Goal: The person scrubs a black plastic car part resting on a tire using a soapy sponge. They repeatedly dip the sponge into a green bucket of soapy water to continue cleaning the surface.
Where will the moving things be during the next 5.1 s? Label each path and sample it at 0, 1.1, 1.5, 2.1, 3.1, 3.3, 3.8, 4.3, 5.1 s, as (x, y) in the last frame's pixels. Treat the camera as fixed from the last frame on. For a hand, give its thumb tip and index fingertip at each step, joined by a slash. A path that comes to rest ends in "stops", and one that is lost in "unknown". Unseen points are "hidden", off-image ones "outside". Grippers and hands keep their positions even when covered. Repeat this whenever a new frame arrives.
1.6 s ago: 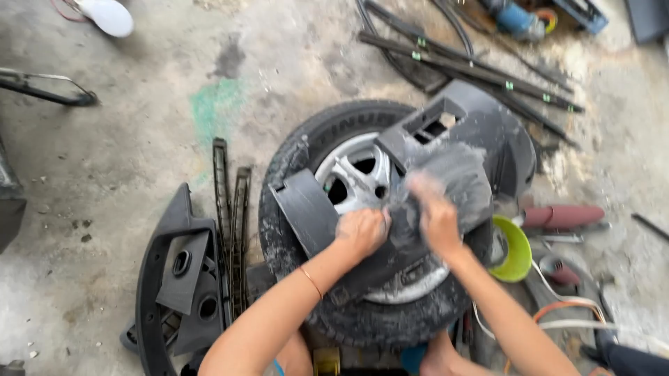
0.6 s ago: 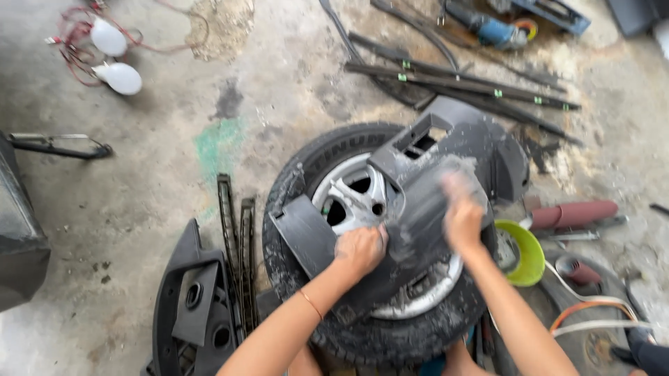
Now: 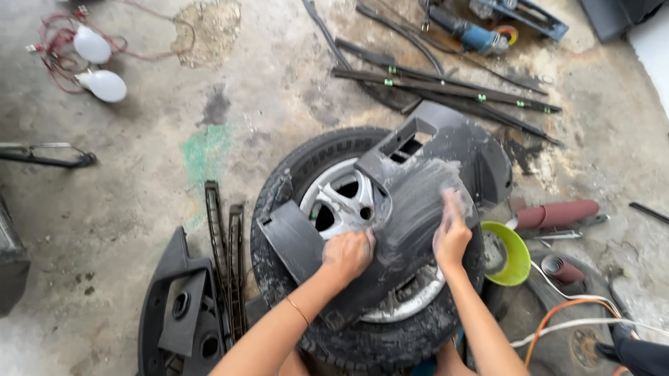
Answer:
black plastic car panel: (406, 211) (410, 206) (413, 212) (424, 204) (407, 216) (416, 213) (416, 213) (414, 212) (419, 210)
small gray soapy sponge: (451, 195) (394, 245) (391, 243) (488, 245) (439, 200) (448, 186) (424, 202) (406, 216) (407, 217)
left hand: (371, 231)/(360, 250) (372, 231)/(361, 249) (354, 215)/(361, 221) (438, 255)/(449, 218) (375, 224)/(367, 233) (376, 226)/(381, 221) (370, 226)/(378, 218) (371, 227)/(379, 220) (398, 231)/(395, 201)
right hand: (451, 217)/(449, 193) (404, 260)/(391, 239) (405, 261)/(388, 236) (483, 256)/(481, 247) (436, 215)/(434, 190) (447, 205)/(444, 177) (421, 215)/(409, 197) (404, 232)/(396, 215) (408, 236)/(402, 217)

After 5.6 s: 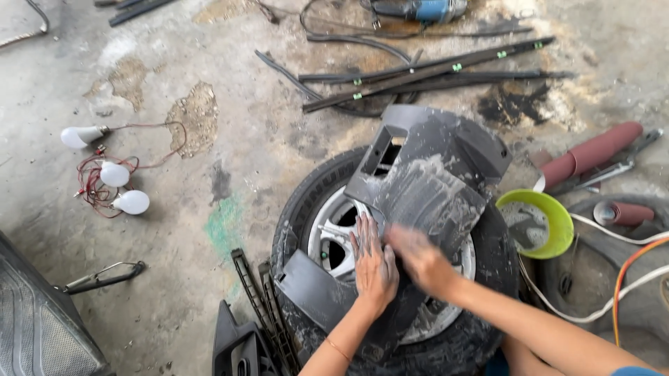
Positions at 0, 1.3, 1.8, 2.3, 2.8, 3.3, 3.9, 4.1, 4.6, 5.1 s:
black plastic car panel: (405, 221) (399, 223) (401, 220) (401, 221) (410, 221) (413, 210) stops
small gray soapy sponge: (396, 236) (438, 182) (392, 232) (423, 188) (411, 218) (442, 161) (435, 173) (423, 199) (409, 224) (420, 215)
left hand: (386, 247)/(370, 218) (420, 223)/(410, 192) (403, 282)/(400, 259) (399, 278)/(400, 254) (395, 239)/(385, 250) (390, 240)/(384, 249) (381, 239)/(385, 252) (375, 245)/(382, 256) (375, 244)/(384, 254) (372, 242)/(379, 258)
right hand: (398, 254)/(387, 240) (440, 200)/(431, 183) (400, 248)/(384, 229) (420, 209)/(414, 188) (429, 232)/(406, 223) (447, 183)/(437, 163) (433, 194)/(425, 175) (427, 214)/(416, 199) (420, 247)/(404, 231) (424, 237)/(409, 220)

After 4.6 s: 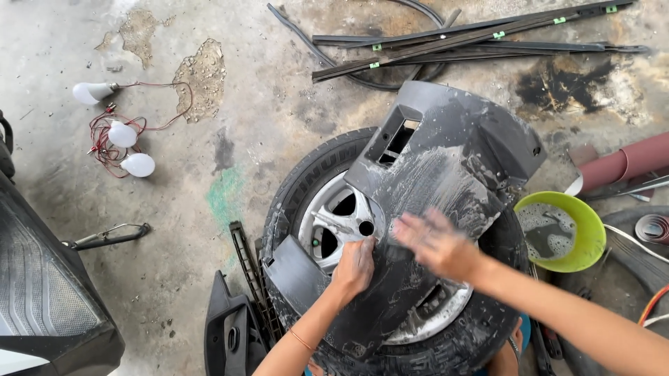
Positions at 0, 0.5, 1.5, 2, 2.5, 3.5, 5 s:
black plastic car panel: (413, 213) (412, 211) (415, 212) (412, 220) (413, 223) (420, 225) (419, 217)
small gray soapy sponge: (403, 229) (416, 222) (450, 168) (424, 231) (436, 243) (396, 245) (424, 194)
left hand: (367, 242)/(377, 252) (365, 239)/(372, 255) (371, 237)/(372, 255) (370, 241)/(364, 261) (383, 242)/(377, 250) (381, 247)/(367, 226) (424, 224)/(442, 197)
right hand: (413, 255)/(398, 235) (418, 247)/(403, 226) (454, 188)/(445, 166) (430, 249)/(414, 227) (460, 268)/(431, 238) (431, 256)/(387, 244) (471, 183)/(480, 180)

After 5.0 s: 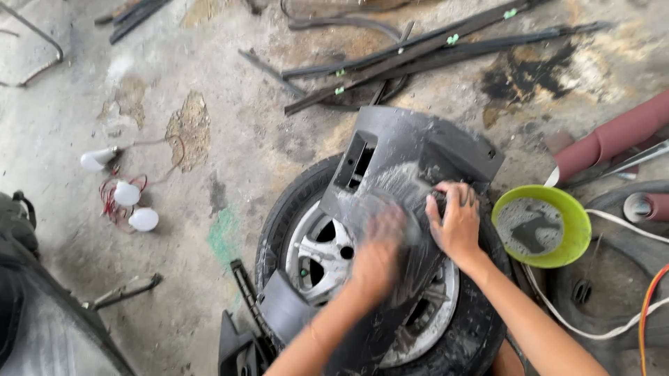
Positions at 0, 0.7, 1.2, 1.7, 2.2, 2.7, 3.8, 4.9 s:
black plastic car panel: (387, 238) (391, 237) (391, 235) (390, 240) (391, 236) (389, 234) (409, 264) (400, 257)
small gray soapy sponge: (387, 216) (379, 172) (366, 168) (351, 181) (352, 184) (369, 182) (372, 199) (376, 193)
left hand: (391, 244)/(404, 216) (383, 191)/(377, 166) (375, 183)/(368, 161) (359, 193)/(353, 172) (361, 196)/(352, 176) (377, 199)/(371, 179) (380, 212)/(370, 194) (384, 214)/(371, 191)
right hand: (429, 199)/(438, 194) (433, 192)/(440, 189) (432, 193)/(442, 194) (431, 196)/(439, 194) (435, 195)/(442, 195) (428, 194)/(437, 189) (431, 226)/(450, 201) (430, 225)/(449, 207)

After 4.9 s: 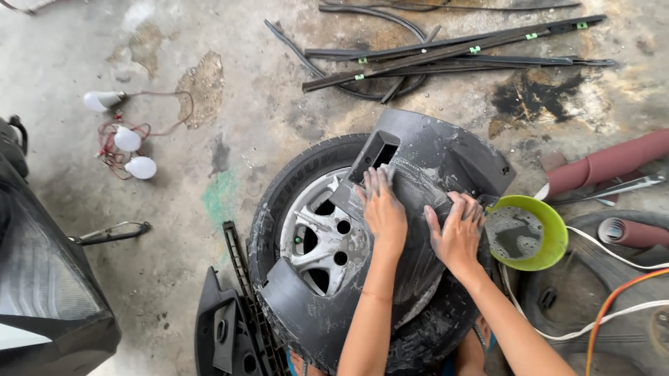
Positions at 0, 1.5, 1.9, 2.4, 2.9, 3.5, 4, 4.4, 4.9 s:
small gray soapy sponge: (383, 173) (392, 159) (416, 163) (421, 157) (392, 161) (370, 177) (384, 188) (348, 175) (389, 201)
left hand: (387, 194)/(379, 170) (397, 172)/(390, 154) (427, 202)/(423, 157) (422, 177)/(429, 154) (396, 187)/(395, 158) (377, 193)/(371, 172) (383, 211)/(387, 186) (350, 189)/(349, 169) (389, 218)/(392, 193)

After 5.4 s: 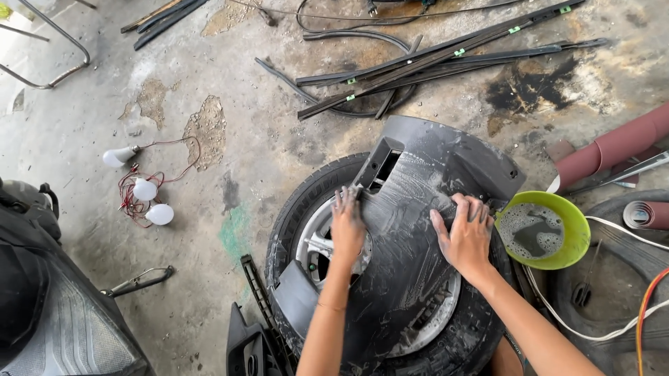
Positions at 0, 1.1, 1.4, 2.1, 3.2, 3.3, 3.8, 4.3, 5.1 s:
left hand: (354, 212)/(355, 195) (370, 259)/(365, 252) (370, 261)/(372, 271) (367, 263)/(369, 271) (368, 262)/(369, 269) (368, 263)/(368, 268) (366, 262)/(371, 275) stops
right hand: (435, 214)/(454, 200) (380, 258)/(388, 216) (410, 221)/(408, 196) (397, 272)/(404, 222) (395, 266)/(405, 218) (384, 302)/(383, 247) (397, 272)/(406, 219) (420, 236)/(432, 190) (441, 221)/(432, 209)

